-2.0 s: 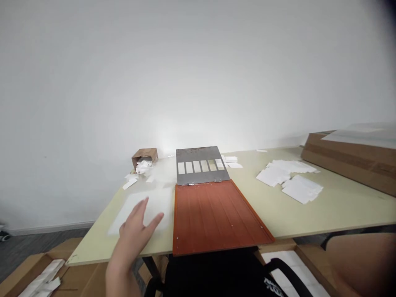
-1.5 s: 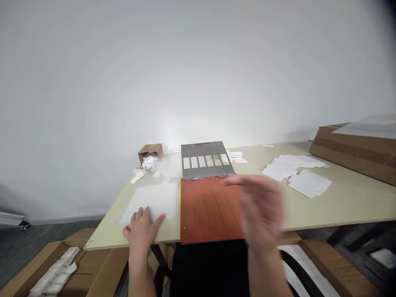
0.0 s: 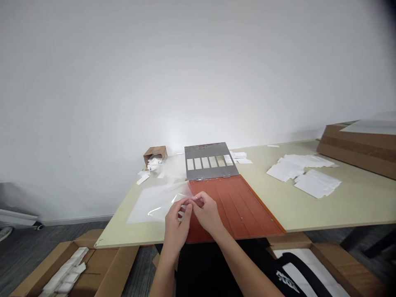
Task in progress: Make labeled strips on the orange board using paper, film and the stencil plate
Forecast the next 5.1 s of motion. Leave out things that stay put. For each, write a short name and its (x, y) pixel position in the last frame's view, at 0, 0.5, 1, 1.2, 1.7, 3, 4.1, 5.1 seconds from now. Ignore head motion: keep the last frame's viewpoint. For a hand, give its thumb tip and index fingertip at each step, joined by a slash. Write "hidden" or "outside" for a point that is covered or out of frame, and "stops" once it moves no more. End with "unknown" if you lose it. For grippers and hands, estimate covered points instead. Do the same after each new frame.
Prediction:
clear plastic film sheet: (168, 193) (167, 187) (168, 188) (169, 187) (176, 186) (209, 201) (215, 192) (217, 192)
frosted film strip: hidden hidden hidden hidden hidden (243, 192) (257, 198) (253, 189)
left hand: (189, 205)/(189, 199) (183, 201)/(186, 201) (184, 204)/(183, 206) (185, 206)/(184, 208) (191, 203)/(191, 205) (233, 206)/(224, 188) (225, 196)/(209, 184) (218, 196)/(213, 188)
right hand: (191, 200)/(193, 202) (188, 206)/(181, 203) (185, 212)/(185, 206) (187, 210)/(184, 209) (198, 203)/(196, 208) (253, 197)/(250, 203) (269, 213)/(263, 209) (243, 206)/(242, 202)

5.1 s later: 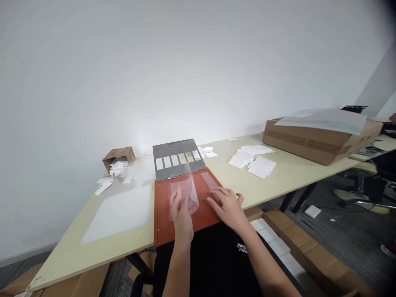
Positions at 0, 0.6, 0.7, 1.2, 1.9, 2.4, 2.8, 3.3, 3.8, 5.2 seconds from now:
clear plastic film sheet: (183, 190) (182, 191) (183, 191) (182, 190) (179, 188) (178, 185) (178, 185) (182, 186) (182, 187) (173, 190)
frosted film strip: hidden hidden (195, 188) (198, 190) (203, 191) (202, 187) (202, 188) (201, 184) stops
left hand: (185, 194)/(181, 186) (199, 203)/(182, 184) (201, 206)/(180, 184) (194, 206)/(169, 187) (191, 199)/(162, 190) (183, 194)/(162, 188) (182, 194)/(161, 188) (189, 196)/(176, 186) (188, 197)/(181, 188) (178, 202)/(155, 190)
right hand: (209, 198)/(209, 194) (204, 196)/(203, 199) (205, 195)/(204, 199) (209, 194)/(207, 198) (217, 200)/(216, 201) (206, 199)/(207, 200) (206, 200)/(207, 198) (192, 204)/(194, 204) (198, 203)/(195, 206) (207, 207)/(206, 209)

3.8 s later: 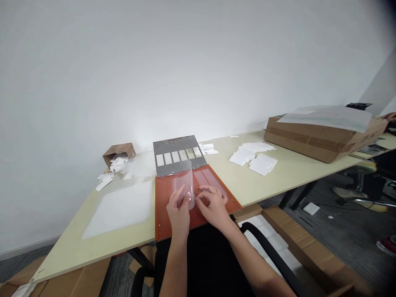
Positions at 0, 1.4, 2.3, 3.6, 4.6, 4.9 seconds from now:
clear plastic film sheet: (183, 183) (174, 186) (170, 183) (172, 183) (167, 184) (168, 185)
frosted film strip: hidden (196, 188) (196, 188) (191, 181) stops
left hand: (189, 193)/(182, 184) (179, 198)/(156, 186) (179, 191)/(151, 184) (183, 196)/(160, 182) (179, 202)/(148, 184) (176, 202)/(147, 184)
right hand: (199, 199)/(196, 202) (208, 203)/(207, 205) (203, 200)/(201, 201) (182, 196)/(182, 199) (187, 198)/(186, 201) (188, 197)/(187, 200)

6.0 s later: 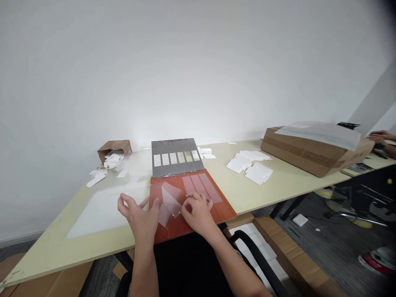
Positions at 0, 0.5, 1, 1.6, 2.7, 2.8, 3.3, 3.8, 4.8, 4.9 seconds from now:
clear plastic film sheet: (145, 190) (135, 188) (145, 185) (117, 193) (100, 204) (103, 199) (100, 201) (122, 200) (136, 183) (146, 176)
frosted film strip: (171, 199) (163, 195) (179, 191) (181, 198) (171, 200) (173, 200) (176, 198) (180, 194) (178, 190) (178, 190)
left hand: (157, 197)/(123, 188) (147, 198)/(101, 189) (155, 193)/(120, 183) (140, 203)/(87, 195) (122, 214)/(53, 209) (126, 211)/(57, 204) (117, 213)/(52, 207) (115, 212)/(107, 199) (156, 217)/(131, 190) (155, 218)/(132, 191)
right hand: (185, 208)/(183, 211) (177, 209)/(175, 211) (191, 209)/(189, 211) (192, 212)/(186, 209) (184, 222)/(173, 195) (183, 223)/(177, 198) (179, 212)/(182, 206) (175, 209)/(182, 203) (140, 211)/(145, 207) (145, 208)/(150, 204)

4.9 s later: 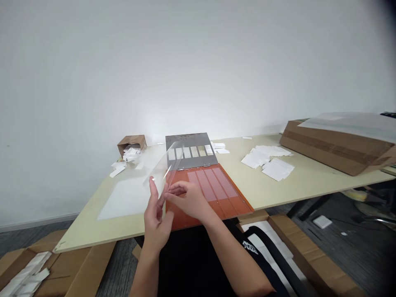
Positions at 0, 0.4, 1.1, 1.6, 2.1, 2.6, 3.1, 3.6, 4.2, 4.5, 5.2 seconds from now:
clear plastic film sheet: (163, 167) (171, 162) (170, 163) (165, 163) (162, 161) (169, 163) (169, 163) (169, 163) (167, 164) (170, 164) (175, 166)
frosted film strip: (171, 173) (174, 172) (173, 171) (172, 172) (172, 172) (174, 172) (174, 171) (173, 171) (172, 171) (175, 171) (181, 172)
left hand: (173, 206)/(152, 180) (170, 196)/(159, 183) (172, 196)/(160, 185) (174, 197)/(160, 186) (174, 198)/(159, 186) (174, 198)/(160, 186) (177, 200)/(163, 187) (178, 200)/(167, 188) stops
right hand: (164, 197)/(168, 193) (169, 200)/(170, 195) (176, 203)/(170, 199) (178, 203)/(172, 202) (179, 205)/(173, 205) (181, 205)/(174, 206) (185, 203)/(175, 206) (181, 204)/(173, 204) (178, 205)/(173, 202) (181, 206)/(177, 207) (184, 207)/(178, 209)

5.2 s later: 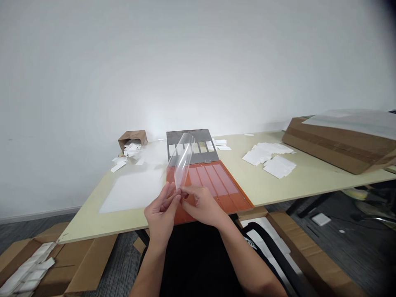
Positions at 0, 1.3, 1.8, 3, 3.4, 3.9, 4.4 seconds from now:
clear plastic film sheet: (176, 161) (173, 167) (173, 172) (156, 178) (149, 179) (140, 183) (144, 181)
frosted film strip: (182, 167) (183, 171) (182, 174) (176, 182) (178, 193) (181, 198) (190, 196)
left hand: (180, 197)/(168, 183) (177, 195)/(166, 181) (177, 194)/(166, 180) (161, 187)/(145, 174) (154, 187)/(138, 176) (147, 187)/(129, 178) (150, 187)/(130, 179)
right hand: (184, 202)/(178, 204) (179, 202)/(175, 196) (177, 199)/(175, 191) (185, 204)/(178, 205) (192, 208)/(186, 210) (199, 212)/(192, 215) (205, 215)/(198, 219)

